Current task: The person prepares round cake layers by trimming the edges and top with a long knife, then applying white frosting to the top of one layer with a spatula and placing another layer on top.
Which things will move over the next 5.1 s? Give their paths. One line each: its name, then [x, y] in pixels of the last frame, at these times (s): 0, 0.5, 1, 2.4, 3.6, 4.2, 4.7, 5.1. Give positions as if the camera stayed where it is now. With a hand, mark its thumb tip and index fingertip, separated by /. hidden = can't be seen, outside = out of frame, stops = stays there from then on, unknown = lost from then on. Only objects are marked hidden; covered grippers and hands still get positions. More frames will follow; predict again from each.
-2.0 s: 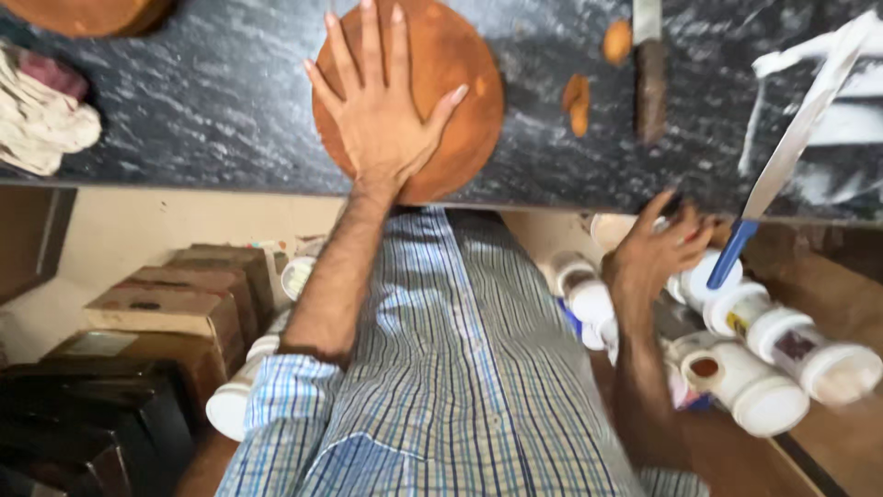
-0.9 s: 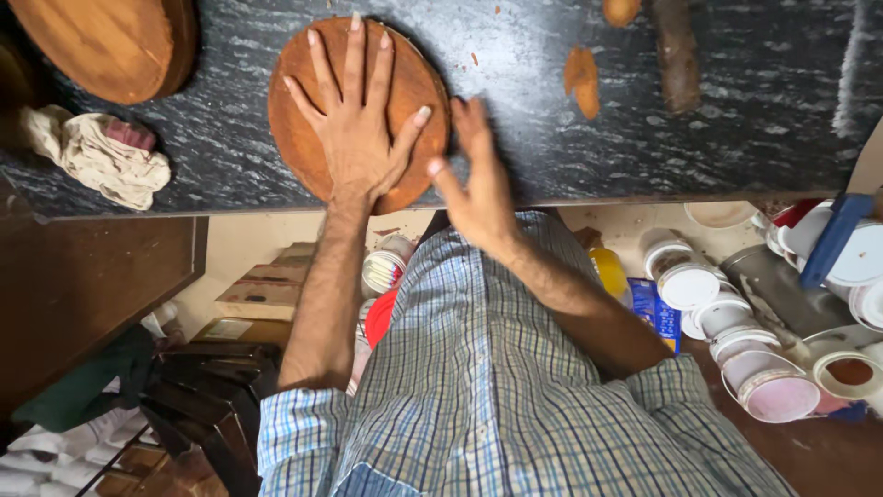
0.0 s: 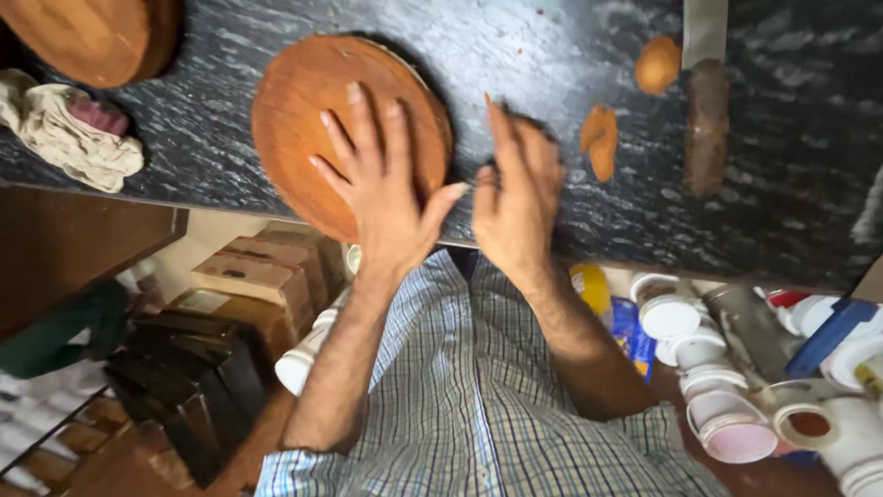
round brown layered cake: [352, 135] [387, 167] [427, 116] [307, 166] [303, 191] [376, 190] [198, 26] outside
round brown cake top layer: [86, 28] [86, 28] [86, 28] [86, 28] [86, 28] [249, 1] [305, 204] [276, 159]
left hand: [443, 160]/[373, 100] [340, 105]/[290, 90] [492, 38]/[451, 49] [339, 174]/[300, 167] [391, 124]/[325, 43] outside [231, 162]/[193, 146] [222, 170]/[168, 139]
right hand: [491, 165]/[501, 106] [520, 107]/[460, 40] [723, 275]/[839, 237] [458, 130]/[500, 61] [516, 137]/[538, 118] [480, 189]/[521, 149] [373, 60]/[438, 3] [518, 193]/[556, 153]

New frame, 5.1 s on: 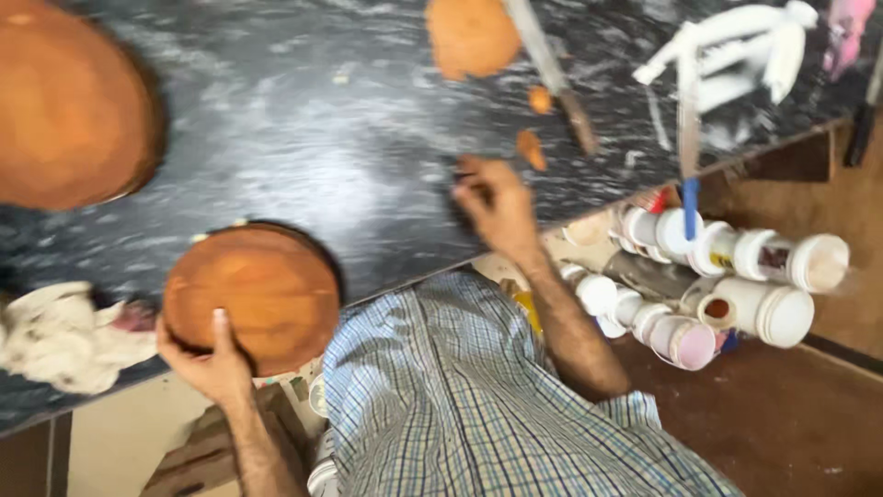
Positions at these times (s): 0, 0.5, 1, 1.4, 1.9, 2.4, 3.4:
round brown cake top layer: [252, 300] [266, 197] [266, 173] stops
blue-handled spatula: [688, 135] [645, 104] [740, 93] [620, 135] [839, 41] outside [709, 65]
left hand: [225, 309]/[168, 309] [274, 183]/[187, 184] [310, 155]/[236, 135] [321, 143]/[248, 123] [324, 121]/[250, 96] [323, 118]/[245, 94] [315, 136]/[244, 115]
right hand: [456, 193]/[463, 160] [639, 179]/[666, 135] [709, 133]/[740, 110] [625, 191]/[614, 167] [767, 132]/[803, 101] outside [680, 142]/[685, 109]

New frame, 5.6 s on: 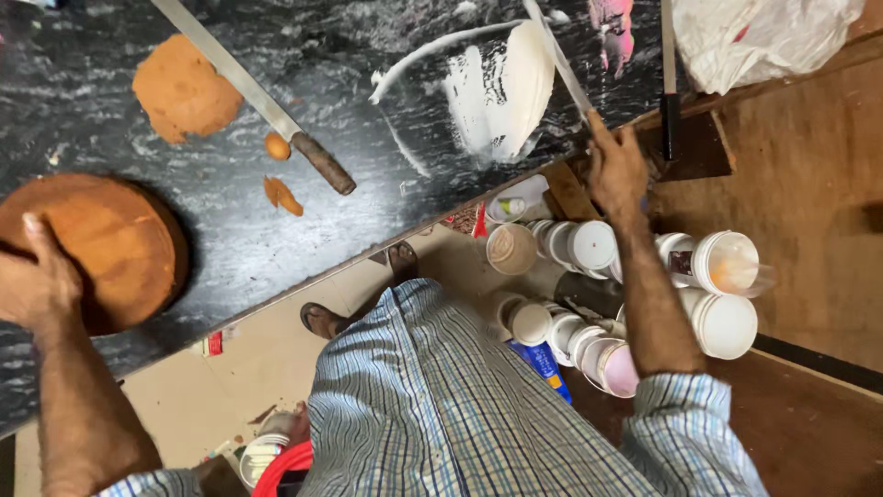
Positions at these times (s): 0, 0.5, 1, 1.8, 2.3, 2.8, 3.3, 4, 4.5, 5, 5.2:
round brown cake top layer: [90, 254] [109, 234] [118, 258] [21, 302] [21, 299] [38, 308] [35, 315] outside [171, 314] [183, 278] [198, 282]
blue-handled spatula: [568, 80] [468, 196] [317, 217] [220, 183] [177, 283] [224, 190] [163, 214] [432, 140] [381, 247] stops
left hand: [44, 220]/[1, 237] [103, 262]/[27, 264] [66, 287]/[39, 267] outside outside outside outside outside [118, 400]/[80, 346] [149, 367]/[110, 369] [172, 397]/[143, 386]
right hand: [591, 147]/[591, 121] [484, 234]/[478, 213] [353, 277]/[345, 229] [269, 212]/[246, 188] [257, 297]/[237, 279] [287, 218]/[275, 204] [242, 233]/[222, 211] [453, 188]/[450, 158] [135, 295]/[152, 252] [193, 253]/[181, 207] [182, 327]/[148, 269]

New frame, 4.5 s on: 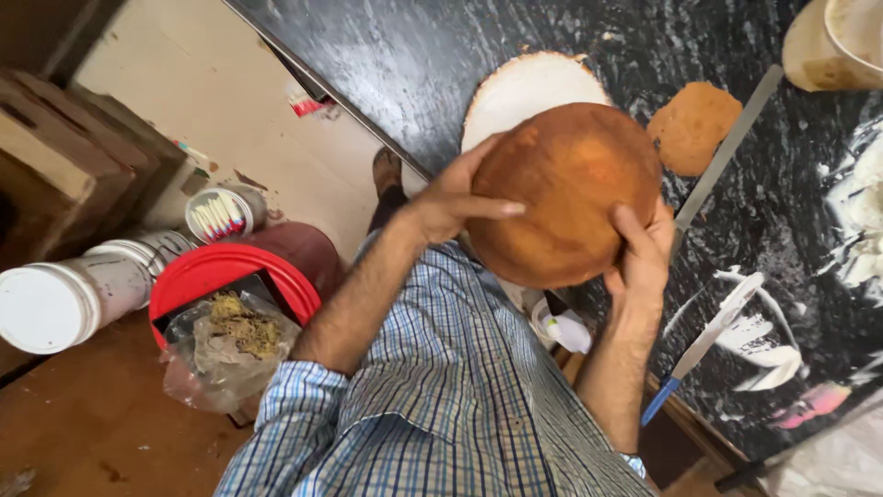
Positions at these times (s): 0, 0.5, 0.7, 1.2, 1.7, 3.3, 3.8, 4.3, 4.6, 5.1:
round brown cake top layer: [566, 193] [556, 159] [557, 176] [566, 172] [547, 135] [542, 80] [561, 57] [543, 77] [539, 85] [540, 40]
left hand: [510, 208]/[524, 132] [490, 180]/[468, 139] [462, 208]/[452, 170] [473, 246]/[448, 183] [490, 242]/[453, 179] [590, 22]/outside [579, 61]/outside [484, 103]/[427, 66] [486, 118]/[428, 88] [448, 58]/[401, 31]
right hand: [638, 202]/[631, 162] [612, 178]/[659, 156] [541, 196]/[594, 149] [541, 185]/[597, 151] [579, 141]/[612, 117] [628, 180]/[636, 140] [533, 139]/[610, 106] [564, 106]/[615, 57] [582, 96]/[629, 57] [600, 114]/[630, 88]

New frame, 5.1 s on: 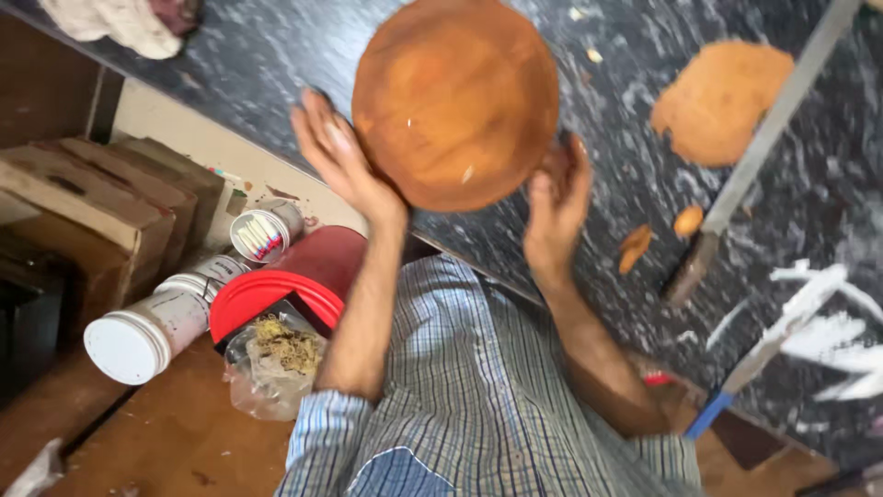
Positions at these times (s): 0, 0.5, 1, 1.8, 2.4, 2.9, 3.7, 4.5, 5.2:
round brown cake top layer: [455, 102] [481, 148] [465, 183] [546, 169] stops
blue-handled spatula: [766, 348] [766, 348] [766, 348] [766, 348] [766, 348] [727, 343] [701, 313] [701, 301] [826, 336]
long wooden-handled knife: [762, 145] [762, 145] [762, 145] [766, 189] [686, 232] [703, 214] stops
left hand: [363, 137]/[315, 113] [411, 138]/[372, 100] [412, 161]/[393, 116] [529, 177]/[536, 94] [542, 167]/[516, 78] [533, 159]/[509, 66] [530, 151]/[502, 56] [545, 148]/[522, 52] [568, 119]/[537, 9]
right hand: [549, 160]/[585, 120] [546, 121]/[577, 71] [431, 186]/[458, 110] [677, 298]/[733, 276] [624, 291]/[652, 280] [686, 407]/[730, 403] [676, 379]/[702, 373] [671, 358]/[698, 350] [752, 393]/[783, 388]

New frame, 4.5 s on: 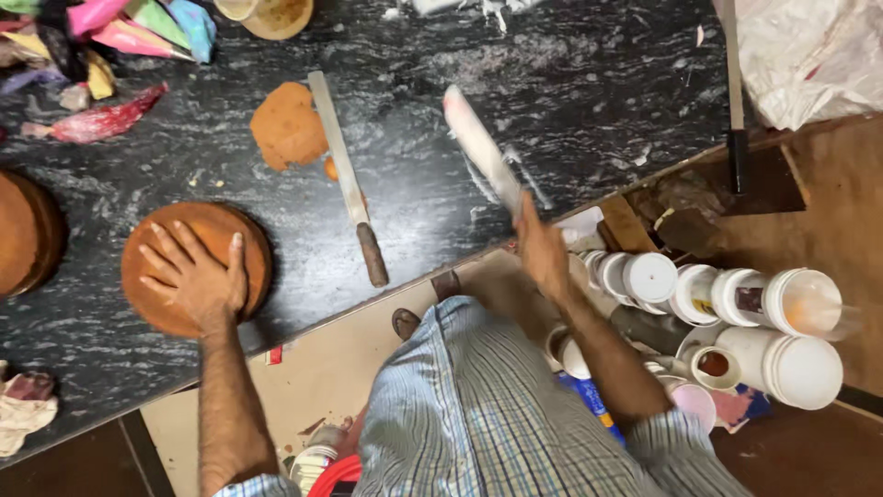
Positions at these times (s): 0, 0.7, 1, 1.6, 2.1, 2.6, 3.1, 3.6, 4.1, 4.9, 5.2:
blue-handled spatula: [497, 168] [573, 89] outside outside [615, 111] [566, 171] [577, 173] [608, 115] [585, 198] [511, 184] [592, 121]
left hand: [238, 237]/[174, 222] [230, 214]/[161, 202] [230, 176]/[164, 189] [230, 176]/[166, 185] [211, 182]/[136, 195] [180, 186]/[131, 210] [235, 207]/[165, 207] [247, 215]/[182, 209] [252, 220]/[189, 212] [266, 207]/[202, 200] [245, 209]/[182, 204]
right hand: [520, 217]/[527, 192] [585, 168]/[593, 142] [669, 9]/outside [638, 34]/[653, 3] [629, 181]/[631, 154] [600, 202]/[588, 165] [589, 203]/[580, 179] [582, 180]/[577, 151] [604, 228]/[590, 236] [526, 229]/[535, 197] [576, 160]/[597, 138]

